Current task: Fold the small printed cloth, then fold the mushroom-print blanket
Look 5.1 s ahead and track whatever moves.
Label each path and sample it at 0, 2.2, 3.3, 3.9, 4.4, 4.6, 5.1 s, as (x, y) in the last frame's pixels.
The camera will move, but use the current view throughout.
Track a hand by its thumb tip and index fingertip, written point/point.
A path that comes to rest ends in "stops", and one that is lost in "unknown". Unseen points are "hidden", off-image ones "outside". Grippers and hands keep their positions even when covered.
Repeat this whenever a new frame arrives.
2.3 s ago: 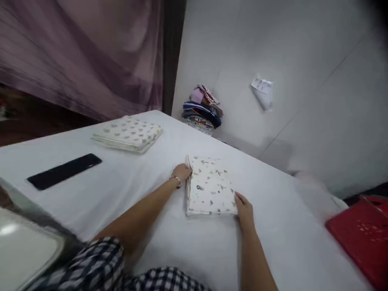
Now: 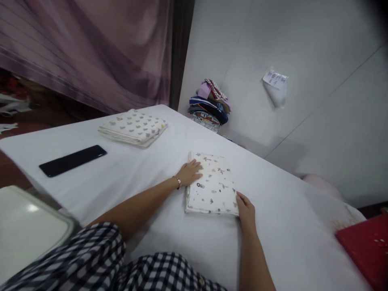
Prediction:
small folded white printed cloth: (212, 184) (216, 188) (210, 191) (216, 200) (214, 190) stops
left hand: (201, 174)/(204, 167) (201, 194)/(191, 184) (193, 173)/(198, 185) (201, 187)/(198, 194) (200, 175)/(196, 180) (196, 179)/(193, 185) (194, 179)/(190, 172)
right hand: (237, 197)/(237, 193) (238, 202)/(241, 193) (231, 189)/(223, 191) (238, 201)/(233, 201) (236, 195)/(232, 194) (233, 197)/(230, 197) (238, 202)/(240, 193)

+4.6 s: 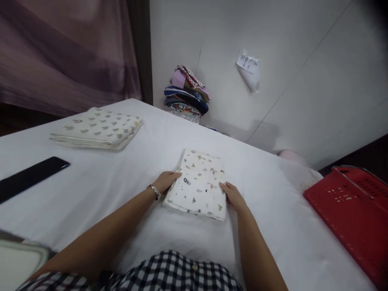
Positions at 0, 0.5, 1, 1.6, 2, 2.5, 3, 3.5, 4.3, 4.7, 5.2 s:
left hand: (182, 175)/(180, 181) (180, 175)/(175, 170) (179, 175)/(174, 171) (173, 192)/(173, 180) (173, 197)/(175, 176) (173, 195)/(175, 180) (173, 195)/(176, 180) (173, 196)/(176, 181) (177, 193)/(173, 178) (174, 193)/(172, 178) (172, 193)/(171, 179)
right hand: (220, 185)/(217, 185) (225, 188)/(226, 180) (200, 194)/(203, 183) (172, 204)/(172, 199) (175, 202)/(174, 201) (176, 203)/(175, 205) (171, 207)/(171, 204) (179, 200)/(178, 202) (173, 207)/(167, 208) (178, 187)/(180, 176) (180, 162)/(184, 154)

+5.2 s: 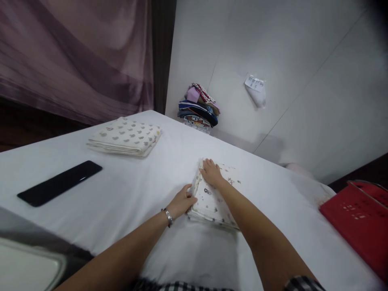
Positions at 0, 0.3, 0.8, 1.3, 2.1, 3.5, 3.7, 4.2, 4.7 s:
left hand: (197, 199)/(192, 185) (197, 199)/(193, 185) (198, 197)/(192, 184) (198, 197)/(192, 183) (198, 196)/(193, 183) (199, 197)/(193, 182) (198, 197)/(193, 183) (199, 198)/(193, 184) (200, 189)/(199, 188)
right hand: (200, 169)/(202, 162) (199, 168)/(201, 161) (210, 167)/(212, 161) (247, 190)/(247, 186) (245, 234)/(247, 219) (243, 234)/(243, 216) (240, 238)/(240, 217) (206, 222)/(205, 208) (196, 215)/(199, 201)

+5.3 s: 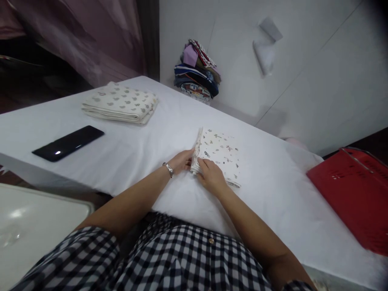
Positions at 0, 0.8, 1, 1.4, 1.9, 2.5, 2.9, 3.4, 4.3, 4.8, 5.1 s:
small folded white printed cloth: (218, 155) (218, 155) (218, 155) (217, 156) (215, 158) (214, 156) (214, 156) (212, 159) (212, 162) (213, 157) (213, 139)
left hand: (195, 149)/(199, 155) (196, 169)/(192, 158) (193, 167)/(190, 158) (192, 165)/(189, 157) (196, 162)/(188, 156) (191, 167)/(187, 156) (191, 166)/(188, 157) (190, 167)/(188, 158) (188, 169)/(188, 159) (190, 168)/(187, 157) (185, 140)/(182, 125)
right hand: (199, 174)/(197, 159) (208, 166)/(205, 153) (206, 168)/(201, 155) (202, 170)/(195, 158) (197, 175)/(193, 166) (220, 188)/(220, 174) (196, 158)/(195, 146) (196, 148)/(195, 139) (203, 136)/(200, 131) (209, 129)/(208, 126) (232, 110)/(233, 104)

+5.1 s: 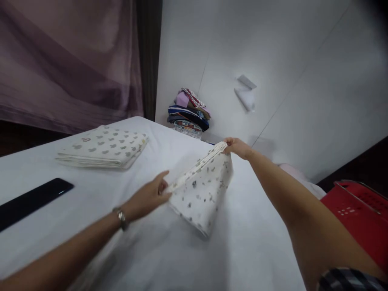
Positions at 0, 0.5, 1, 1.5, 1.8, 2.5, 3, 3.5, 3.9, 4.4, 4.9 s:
small folded white printed cloth: (203, 186) (205, 157) (195, 192) (197, 195) stops
left hand: (171, 192)/(170, 172) (168, 166)/(177, 155) (158, 214)/(167, 208) (164, 217)/(166, 208) (165, 212)/(165, 207) (198, 212)/(197, 210) (197, 211)/(196, 213) (203, 215)/(203, 216) (206, 214)/(204, 216) (205, 219)/(204, 221) (203, 220)/(204, 221)
right hand: (222, 153)/(222, 147) (233, 167)/(233, 156) (225, 217)/(222, 206) (234, 223)/(228, 217) (230, 219)/(227, 215) (232, 220)/(227, 220) (230, 221)/(227, 219) (229, 222)/(223, 219) (229, 221)/(224, 220) (229, 225)/(223, 224) (230, 223)/(225, 217)

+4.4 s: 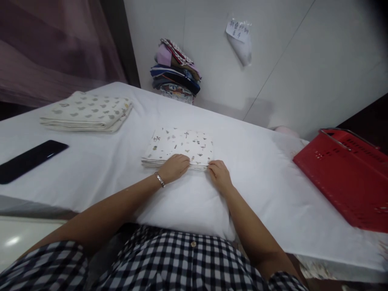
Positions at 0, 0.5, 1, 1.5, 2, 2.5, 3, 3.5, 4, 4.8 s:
left hand: (188, 166)/(189, 168) (187, 166)/(189, 168) (187, 167)/(189, 168) (182, 168)/(188, 164) (153, 163)/(157, 162) (165, 162)/(166, 164) (168, 162)/(168, 164) (166, 163)/(168, 165) (167, 165)/(168, 166) (168, 164)/(172, 163)
right hand: (210, 169)/(206, 169) (211, 167)/(208, 164) (212, 169)/(209, 169) (199, 168)/(195, 164) (201, 168)/(196, 167) (195, 166)/(192, 165) (189, 166)/(187, 166) stops

